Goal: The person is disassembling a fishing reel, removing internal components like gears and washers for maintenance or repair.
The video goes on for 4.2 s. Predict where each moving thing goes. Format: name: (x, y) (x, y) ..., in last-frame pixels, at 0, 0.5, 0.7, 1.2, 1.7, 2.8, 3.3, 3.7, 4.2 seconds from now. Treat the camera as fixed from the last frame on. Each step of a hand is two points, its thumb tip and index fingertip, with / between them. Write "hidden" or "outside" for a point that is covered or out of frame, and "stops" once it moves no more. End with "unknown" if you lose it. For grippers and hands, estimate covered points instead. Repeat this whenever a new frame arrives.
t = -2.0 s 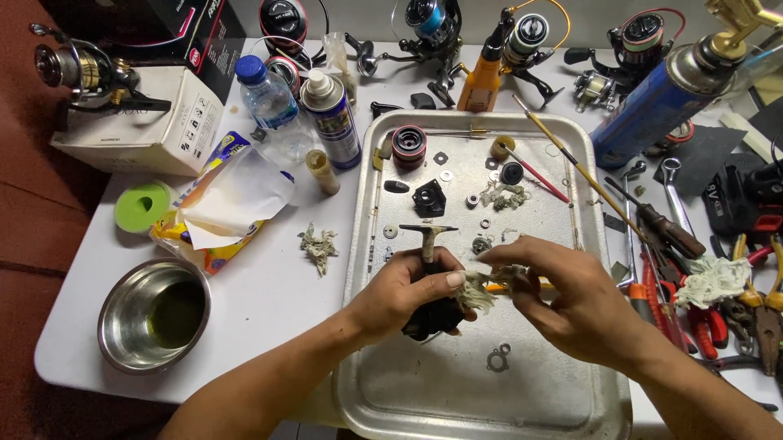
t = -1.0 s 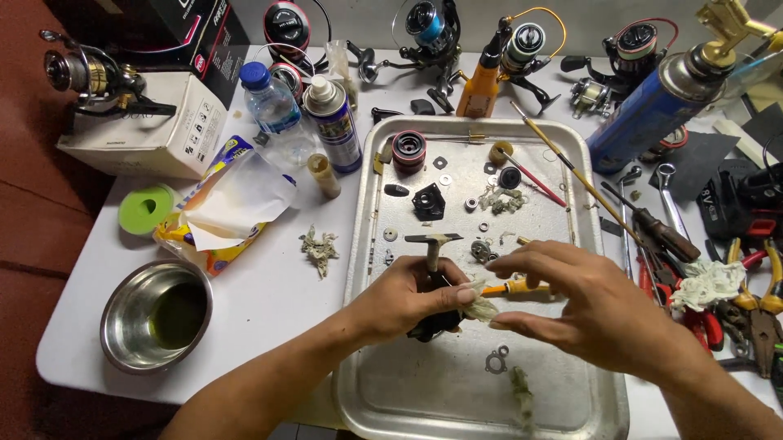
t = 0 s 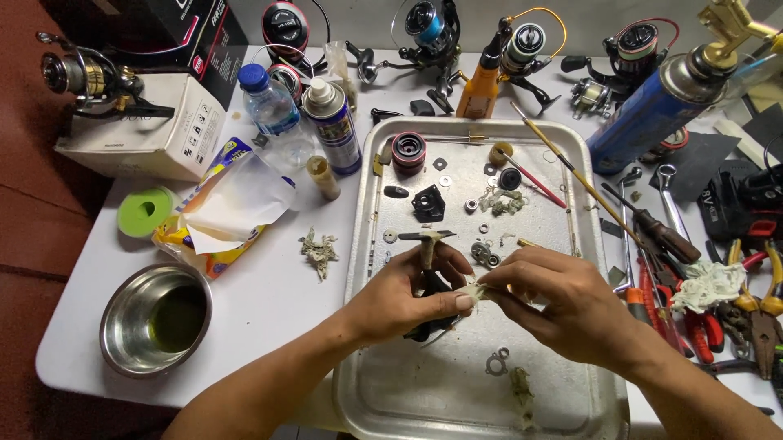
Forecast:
black fishing reel body: (431, 306) (432, 308) (432, 308) (438, 321) stops
left hand: (470, 302)/(470, 278) (470, 297)/(471, 293) (468, 294)/(467, 288) (469, 288)/(472, 310) (472, 297)/(468, 300) (470, 301)/(468, 304) (467, 285)/(466, 310) (469, 299)/(472, 311) (452, 270)/(468, 295)
right hand: (488, 296)/(482, 285) (481, 289)/(483, 280) (475, 313)/(464, 280) (485, 300)/(477, 293) (487, 302)/(479, 294) (487, 301)/(482, 296) (491, 305)/(481, 290) (487, 304)/(481, 289) (487, 310)/(483, 290)

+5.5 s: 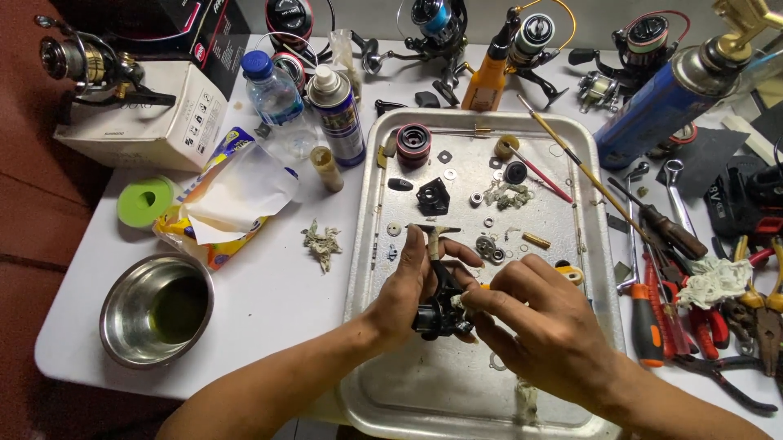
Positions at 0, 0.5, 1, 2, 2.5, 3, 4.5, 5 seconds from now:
black fishing reel body: (442, 306) (442, 306) (443, 306) (443, 304) (444, 311) (438, 311) (474, 280) (473, 269)
left hand: (410, 229)/(478, 264) (419, 240)/(482, 265) (412, 243)/(482, 265) (404, 230)/(478, 261) (416, 253)/(481, 264) (412, 342)/(465, 280) (501, 370)/(450, 237) (487, 308)/(495, 265)
right hand: (466, 311)/(466, 297) (450, 325)/(449, 317) (451, 313)/(452, 305) (473, 306)/(468, 300) (456, 315)/(455, 318) (451, 317)/(447, 307) (485, 281)/(472, 267) (474, 304)/(490, 272)

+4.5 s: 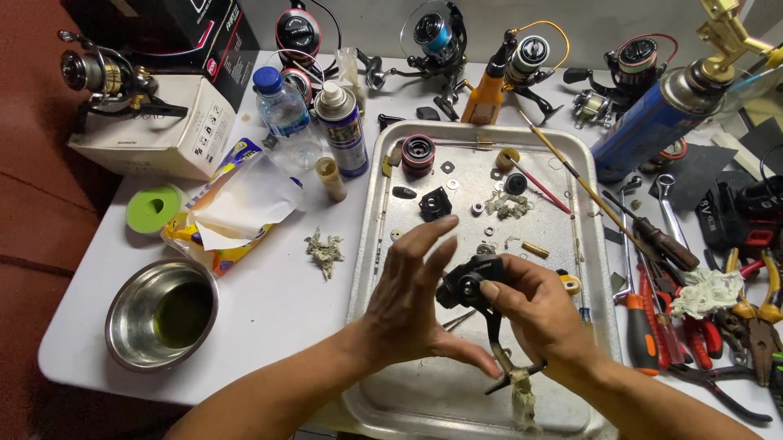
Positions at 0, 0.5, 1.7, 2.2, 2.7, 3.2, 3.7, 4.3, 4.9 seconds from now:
black fishing reel body: (472, 287) (471, 276) (467, 297) (464, 282) (464, 287) (459, 287) (461, 297) (465, 307) (469, 309)
left hand: (498, 374)/(448, 242) (484, 311)/(492, 272) (477, 348)/(482, 267) (486, 330)/(466, 247) (483, 340)/(476, 254) (469, 336)/(478, 249) (458, 342)/(489, 256) (457, 351)/(497, 269) (463, 352)/(503, 282)
right hand: (483, 288)/(470, 275) (472, 309)/(487, 278) (487, 309)/(478, 303) (480, 298)/(470, 290) (478, 301)/(472, 290) (474, 307)/(470, 286) (476, 307)/(479, 298) (496, 318)/(477, 309) (487, 327)/(473, 318)

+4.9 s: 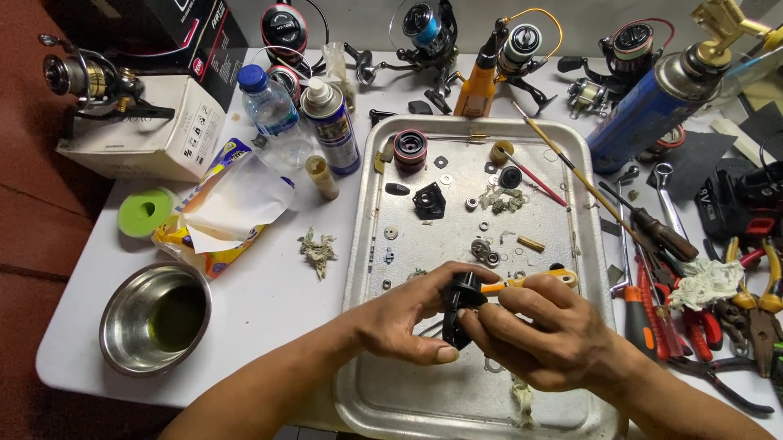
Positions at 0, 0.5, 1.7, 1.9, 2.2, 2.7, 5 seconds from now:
black fishing reel body: (460, 308) (460, 304) (463, 302) (464, 315) (462, 303) (458, 301) (450, 285)
small dirty tissue wad: hidden hidden hidden hidden hidden (484, 305) (542, 334)
left hand: (453, 352)/(494, 280) (472, 353)/(479, 255) (456, 329)/(495, 257) (452, 308)/(514, 294) (458, 330)/(493, 257) (435, 318)/(500, 252) (437, 319)/(457, 256)
right hand: (478, 326)/(464, 317) (477, 322)/(476, 308) (471, 319)/(471, 303) (469, 322)/(465, 306) (466, 309)/(467, 300) (493, 307)/(498, 295) unknown

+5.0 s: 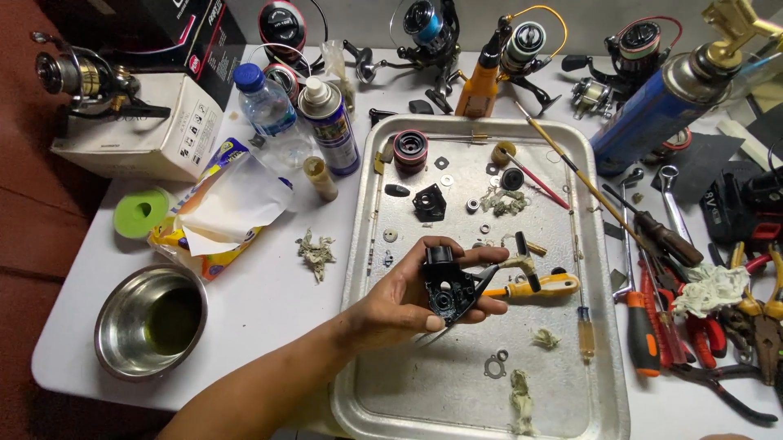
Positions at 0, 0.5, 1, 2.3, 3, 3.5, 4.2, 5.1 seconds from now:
black fishing reel body: (453, 288) (458, 288) (463, 292) (468, 283) (474, 302) (451, 260) (467, 302) (482, 285)
left hand: (440, 323)/(460, 258) (445, 327)/(467, 252) (449, 322)/(482, 238) (465, 310)/(474, 265) (479, 342)/(493, 285) (430, 252)/(464, 234) (437, 265)/(485, 283) (455, 306)/(476, 264)

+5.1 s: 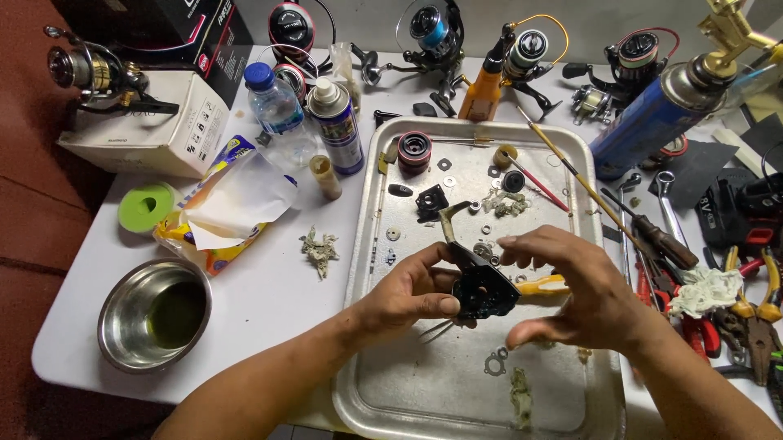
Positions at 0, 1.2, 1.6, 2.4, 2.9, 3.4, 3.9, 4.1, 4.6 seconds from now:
black fishing reel body: (481, 286) (409, 206) (389, 195) (461, 260) (467, 273) (464, 278) (475, 274) (473, 272) (476, 267)
small dirty tissue wad: (544, 337) (544, 337) (544, 337) (525, 306) (479, 285) (484, 292) (488, 298) (483, 294) hidden
left hand: (454, 307)/(474, 266) (408, 218)/(405, 211) (394, 210)/(387, 208) (450, 279)/(464, 250) (456, 301)/(478, 254) (470, 329)/(481, 257) (461, 301)/(476, 257) (457, 295)/(473, 256) (461, 286)/(474, 261)
right hand: (507, 343)/(508, 245) (549, 252)/(558, 244) (541, 285)/(536, 267) (527, 324)/(524, 310) (499, 289)/(487, 275) (481, 297)/(476, 283) (502, 305)/(494, 294) (496, 299)/(490, 289) (469, 302)/(466, 292)

